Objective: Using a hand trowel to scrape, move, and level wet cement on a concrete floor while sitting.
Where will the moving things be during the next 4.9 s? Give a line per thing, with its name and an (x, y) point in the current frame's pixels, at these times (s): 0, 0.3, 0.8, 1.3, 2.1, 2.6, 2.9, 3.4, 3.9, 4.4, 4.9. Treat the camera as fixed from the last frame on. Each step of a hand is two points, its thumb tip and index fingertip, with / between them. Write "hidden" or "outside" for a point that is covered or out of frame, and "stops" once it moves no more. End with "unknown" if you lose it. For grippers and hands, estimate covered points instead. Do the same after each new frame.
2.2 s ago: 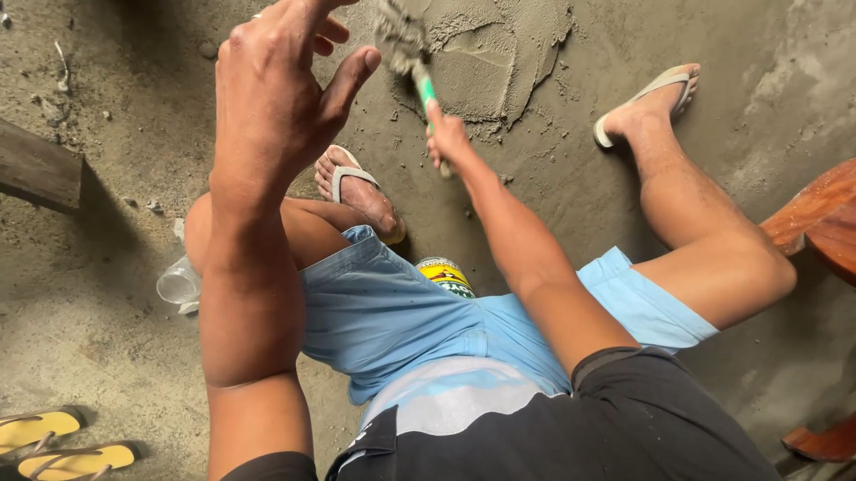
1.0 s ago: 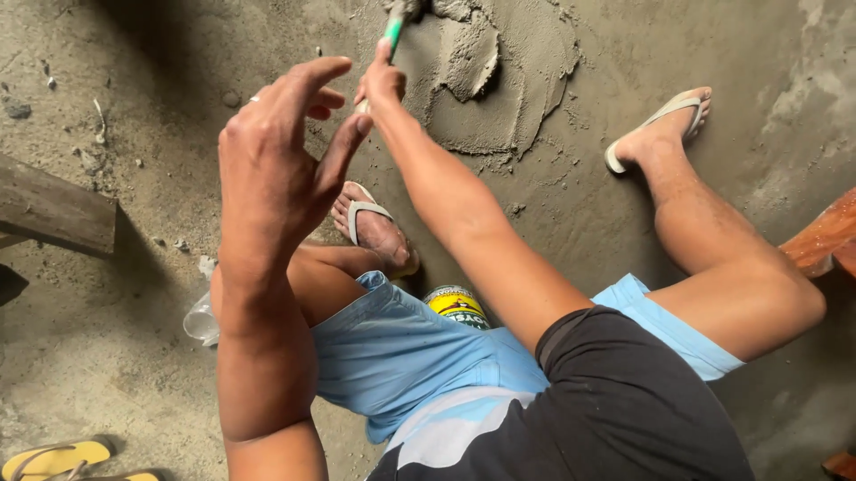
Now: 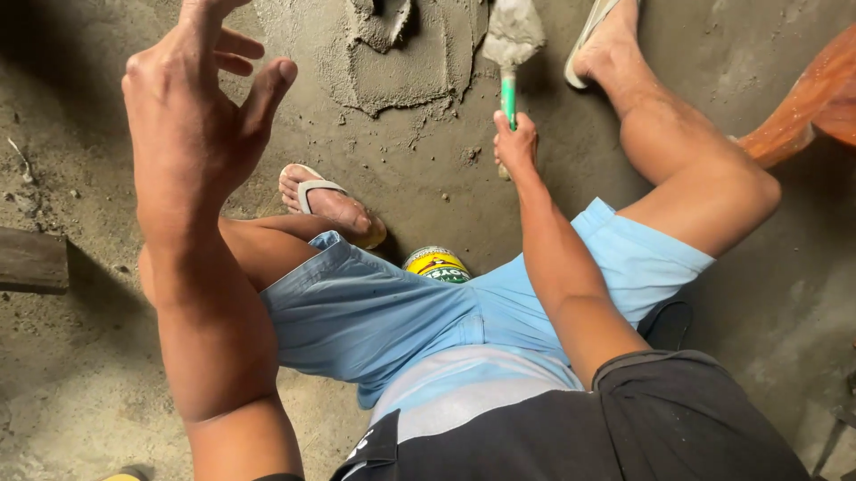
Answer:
hand trowel with green handle: (508, 73) (512, 47) outside (512, 60) (498, 103) (393, 22) (438, 30) (466, 32) (471, 43) (482, 32) (498, 44)
left hand: (300, 57)/outside (283, 64)/outside (312, 66)/outside (320, 79)/(292, 5) (315, 93)/(291, 16) (312, 90)/(278, 14) (304, 82)/outside (291, 72)/(271, 1) (285, 67)/(271, 4) (284, 72)/(275, 10) (293, 72)/(284, 11)
right hand: (496, 113)/(499, 125) (504, 88)/(512, 97) (482, 26)/(475, 7) (493, 119)/(502, 114) (473, 154)/(483, 155) (387, 85)/(396, 79) (442, 98)/(446, 91) (460, 93)/(468, 95) (466, 102)/(474, 110) (478, 91)/(485, 101) (494, 98)/(503, 102)

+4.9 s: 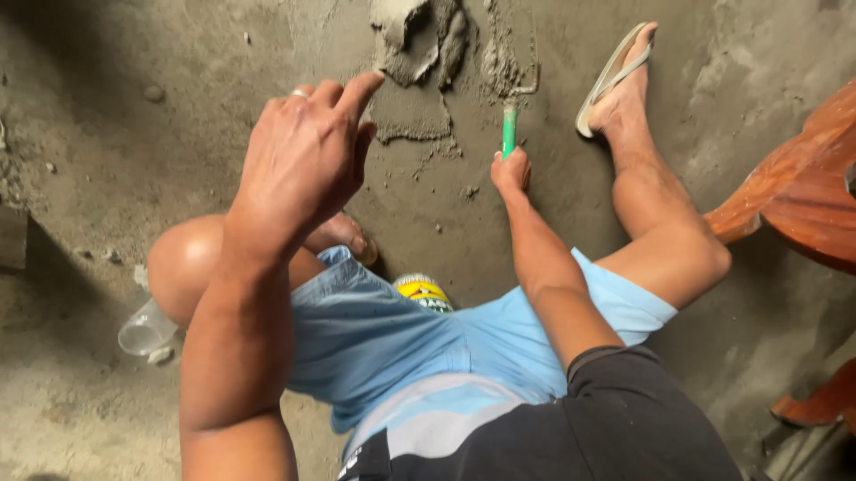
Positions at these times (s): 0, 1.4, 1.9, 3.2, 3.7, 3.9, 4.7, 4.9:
hand trowel with green handle: (510, 104) (494, 107) (496, 154) (479, 192) (481, 195) (438, 170) (519, 197) (528, 193)
left hand: (363, 123)/(369, 71) (364, 138)/(369, 79) (369, 139)/(376, 82) (410, 158)/(420, 102) (417, 162)/(431, 108) (413, 161)/(427, 105) unknown
right hand: (498, 151)/(506, 155) (474, 165)/(480, 159) (467, 203)/(475, 199) (442, 227)/(446, 227) (443, 232)/(447, 230) (416, 222)/(422, 221) (547, 207)/(555, 203) (560, 200)/(567, 198)

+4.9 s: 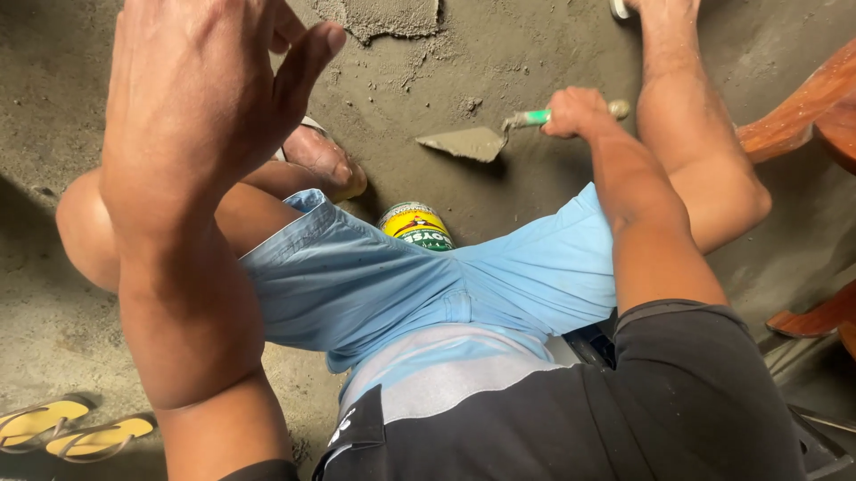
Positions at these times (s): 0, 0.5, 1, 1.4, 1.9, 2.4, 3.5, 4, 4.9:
hand trowel with green handle: (519, 120) (520, 73) (515, 119) (519, 21) (466, 27) (472, 23) (433, 81) (423, 4) (432, 73)
left hand: (336, 29)/(286, 39) (337, 21)/(293, 34) (333, 27)/(288, 44) (324, 26)/(276, 34) (299, 39)/outside (293, 51)/outside (264, 73)/outside (270, 73)/outside (264, 78)/outside
right hand: (555, 129)/(563, 127) (571, 61)/(577, 61) (558, 111)/(566, 107) (556, 37)/(560, 41) (511, 36)/(512, 34) (463, 67)/(472, 73) (437, 114)/(452, 124) (440, 48)/(453, 53) (434, 93)/(452, 116)

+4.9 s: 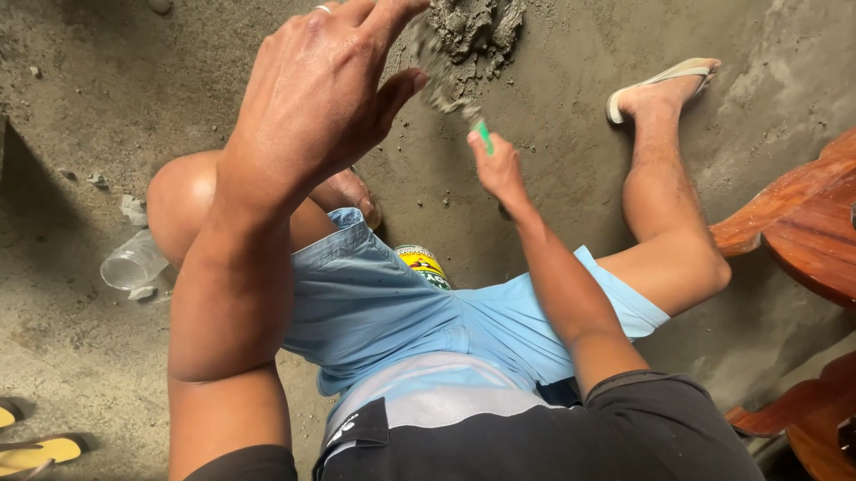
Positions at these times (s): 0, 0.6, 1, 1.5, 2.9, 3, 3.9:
hand trowel with green handle: (473, 116) (452, 63) (475, 49) (477, 42) (404, 20) (423, 23) (445, 76)
left hand: (410, 79)/outside (424, 80)/(423, 2) (419, 27)/(400, 9) (408, 14)/(386, 33) (433, 39)/outside (432, 39)/outside outside
right hand: (473, 134)/(482, 157) (447, 87)/(455, 107) (486, 68)/(468, 98) (475, 72)/(470, 83) (419, 55)/(399, 64) (432, 49)/(411, 61) (449, 102)/(452, 117)

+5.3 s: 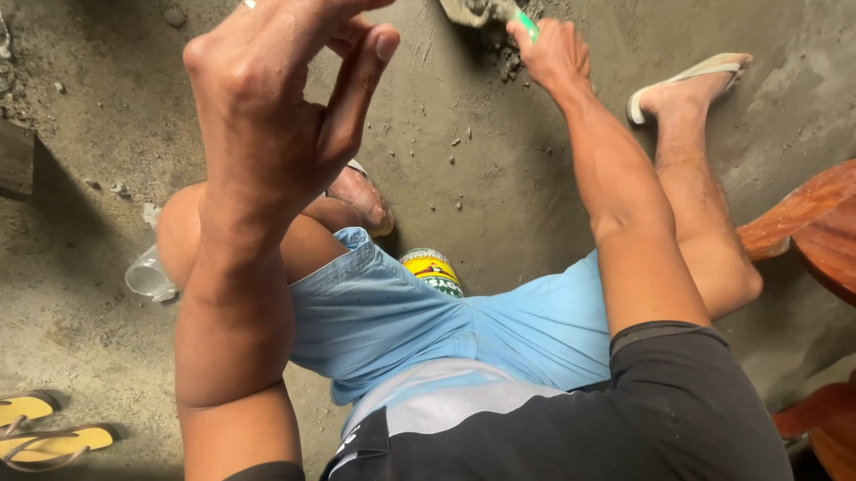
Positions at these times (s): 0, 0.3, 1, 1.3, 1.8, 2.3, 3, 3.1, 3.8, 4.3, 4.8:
hand trowel with green handle: (512, 13) (508, 61) (497, 123) (486, 145) (521, 148) outside (484, 73) (490, 74) (526, 69) outside outside
left hand: (394, 29)/outside (374, 51)/(370, 23) (424, 122)/(426, 100) (444, 123)/(456, 98) (460, 105)/(468, 65) (468, 75)/(486, 21) (409, 61)/(420, 15) (380, 41)/outside (457, 119)/(449, 113) (425, 55)/(415, 68) outside/(425, 33)
right hand: (517, 31)/(539, 58) (521, 61)/(510, 101) (503, 139)/(485, 169) (488, 156)/(478, 182) (494, 171)/(498, 184) (473, 74)/(504, 36) (476, 144)/(482, 147) (487, 153)/(492, 153) (499, 147)/(495, 160) (669, 140)/(670, 131) (733, 151)/(736, 138)

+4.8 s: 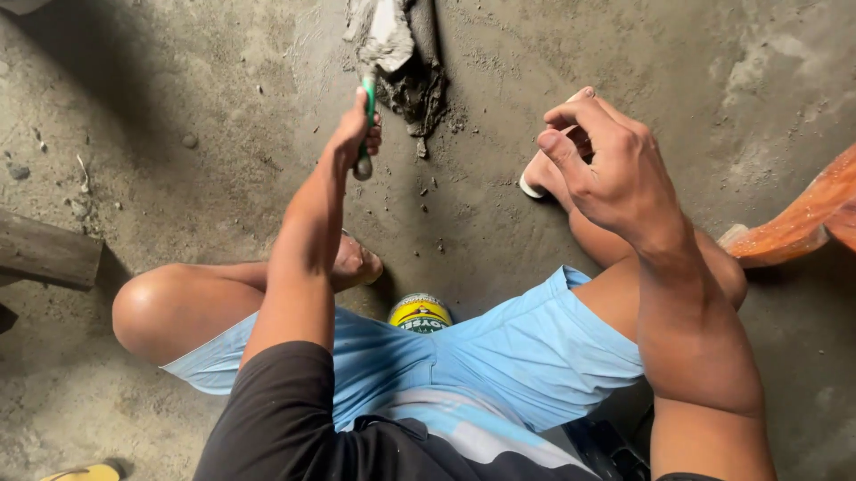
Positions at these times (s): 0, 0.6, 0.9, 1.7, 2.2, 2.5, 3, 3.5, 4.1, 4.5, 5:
hand trowel with green handle: (369, 73) (402, 161) (404, 107) (366, 106) (360, 110) (375, 73) (415, 114) (388, 119) (411, 100) (402, 140) (388, 177)
left hand: (359, 90)/(372, 121) (390, 179)/(376, 210) (396, 124)/(383, 153) (370, 125)/(379, 156) (363, 127)/(383, 150) (379, 91)/(395, 113) (413, 135)/(420, 166) (388, 139)/(400, 169) (407, 110)/(403, 145) (397, 150)/(379, 186) (376, 191)/(352, 211)
right hand: (542, 137)/(552, 124) (566, 132)/(574, 109) (560, 124)/(570, 97) (548, 118)/(562, 92) (544, 128)/(553, 100) (541, 131)/(552, 99) (540, 134)/(546, 102) (548, 142)/(556, 111) (549, 141)/(557, 112) (545, 160)/(554, 128) (550, 154)/(561, 125)

